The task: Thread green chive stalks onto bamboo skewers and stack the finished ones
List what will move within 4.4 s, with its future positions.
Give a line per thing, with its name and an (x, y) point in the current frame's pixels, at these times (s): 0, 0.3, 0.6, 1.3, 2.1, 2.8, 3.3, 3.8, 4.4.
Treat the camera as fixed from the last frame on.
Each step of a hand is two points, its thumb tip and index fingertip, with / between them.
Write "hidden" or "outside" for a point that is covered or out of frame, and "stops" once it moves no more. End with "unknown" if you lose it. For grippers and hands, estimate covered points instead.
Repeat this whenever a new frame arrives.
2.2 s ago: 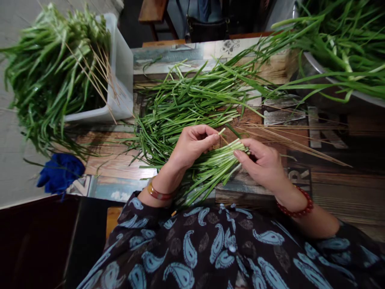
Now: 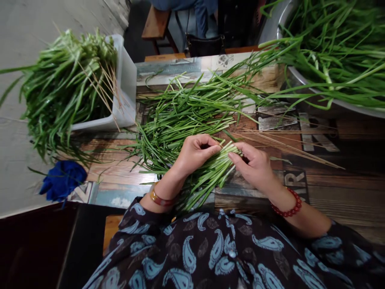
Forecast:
bamboo skewer threaded with green chives: (215, 167) (214, 165) (208, 163) (208, 167) (209, 170) (209, 171) (212, 171) (215, 159) (217, 160)
left hand: (223, 148)/(219, 151) (221, 144)/(224, 147) (215, 143)/(215, 144) (213, 144)/(209, 142) (224, 153)/(216, 146) (222, 149)/(217, 146) (226, 150)/(222, 150) (222, 137)/(219, 141) (217, 135)/(217, 135)
right hand: (230, 155)/(226, 151) (229, 154)/(227, 147) (230, 156)/(228, 146) (233, 154)/(230, 158) (233, 150)/(231, 155) (237, 153)/(234, 157) (234, 158)/(227, 150) stops

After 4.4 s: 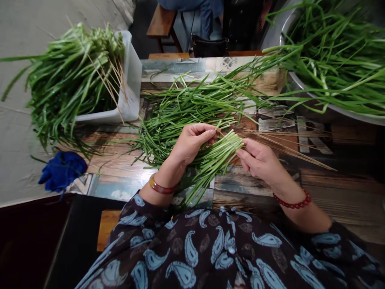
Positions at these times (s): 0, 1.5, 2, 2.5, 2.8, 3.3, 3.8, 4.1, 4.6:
bamboo skewer threaded with green chives: (218, 156) (217, 156) (217, 156) (216, 156) (216, 156) (216, 156) (214, 157) (211, 157) (214, 167)
left hand: (219, 132)/(219, 132) (218, 131)/(217, 133) (219, 132)/(217, 134) (218, 133)/(219, 136) (218, 133)/(219, 136) (222, 136)/(221, 142) (224, 138)/(223, 141) (223, 133)/(217, 142) (235, 156)/(228, 148)
right hand: (235, 150)/(229, 148) (235, 151)/(231, 152) (235, 152)/(230, 153) (235, 152)/(230, 153) (235, 151)/(230, 152) (234, 151)/(230, 154) (234, 149)/(229, 150) (237, 150)/(232, 153) (239, 151)/(234, 156)

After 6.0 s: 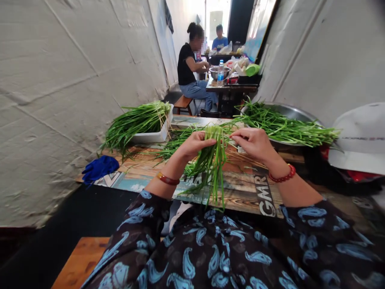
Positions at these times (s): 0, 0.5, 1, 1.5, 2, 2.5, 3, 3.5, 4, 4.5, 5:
bamboo skewer threaded with green chives: (213, 153) (192, 137) (216, 164) (215, 165) (218, 162) (216, 165) (216, 159) stops
single green chive stalk: hidden hidden hidden hidden (214, 147) (212, 140) (219, 141) (222, 144) stops
left hand: (218, 143)/(219, 140) (197, 146)/(196, 144) (222, 170)/(226, 163) (210, 143)/(211, 144) (212, 146)/(213, 147) (212, 142)/(215, 140) (221, 141)/(221, 144) (223, 145)/(222, 148) stops
right hand: (231, 136)/(229, 138) (213, 149)/(211, 150) (230, 167)/(228, 168) (225, 164)/(225, 165) (226, 163)/(226, 165) (226, 163)/(224, 165) (224, 157)/(225, 159) (226, 157)/(226, 160) stops

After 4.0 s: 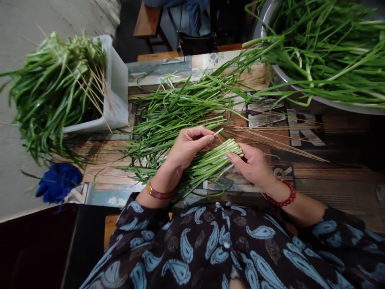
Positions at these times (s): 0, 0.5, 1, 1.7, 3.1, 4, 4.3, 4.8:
bamboo skewer threaded with green chives: (215, 160) (215, 160) (215, 160) (214, 160) (214, 160) (209, 160) (205, 159) (170, 174)
left hand: (217, 138)/(216, 140) (217, 139)/(218, 139) (219, 140)/(218, 142) (218, 140)/(217, 142) (219, 143)/(219, 146) (223, 147)/(216, 153) (224, 154)/(220, 153) (185, 168)/(200, 149)
right hand: (228, 154)/(230, 158) (228, 154)/(230, 159) (228, 154)/(230, 159) (228, 154)/(230, 159) (227, 153)/(229, 158) (224, 153)/(230, 159) (226, 153)/(222, 147) (239, 153)/(223, 150)

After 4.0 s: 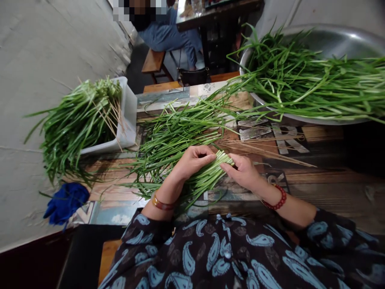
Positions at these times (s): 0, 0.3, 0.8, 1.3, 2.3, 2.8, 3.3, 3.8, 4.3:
bamboo skewer threaded with green chives: (208, 172) (203, 168) (182, 165) (176, 170) (172, 174) (173, 174) (177, 180) (182, 180) (178, 176)
left hand: (219, 158)/(214, 165) (220, 165)/(217, 164) (186, 174)/(198, 160) (89, 221)/(162, 180) unknown
right hand: (221, 165)/(227, 170) (222, 164)/(219, 159) (227, 161)/(216, 160) (209, 181)/(201, 168) (200, 209)/(199, 189) (196, 204)/(198, 188) (199, 211)/(203, 194) (206, 202)/(205, 187) (202, 197)/(206, 183)

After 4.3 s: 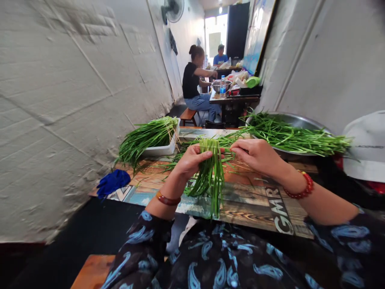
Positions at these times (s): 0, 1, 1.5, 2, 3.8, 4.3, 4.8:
bamboo skewer threaded with green chives: (210, 162) (230, 99) (221, 109) (130, 125) (157, 125) stops
left hand: (214, 154)/(219, 148) (187, 161)/(188, 156) (187, 158)/(185, 147) (167, 175)/(170, 172) unknown
right hand: (232, 150)/(231, 154) (275, 107)/(269, 110) (266, 109)/(261, 113) (172, 123)/(174, 126) unknown

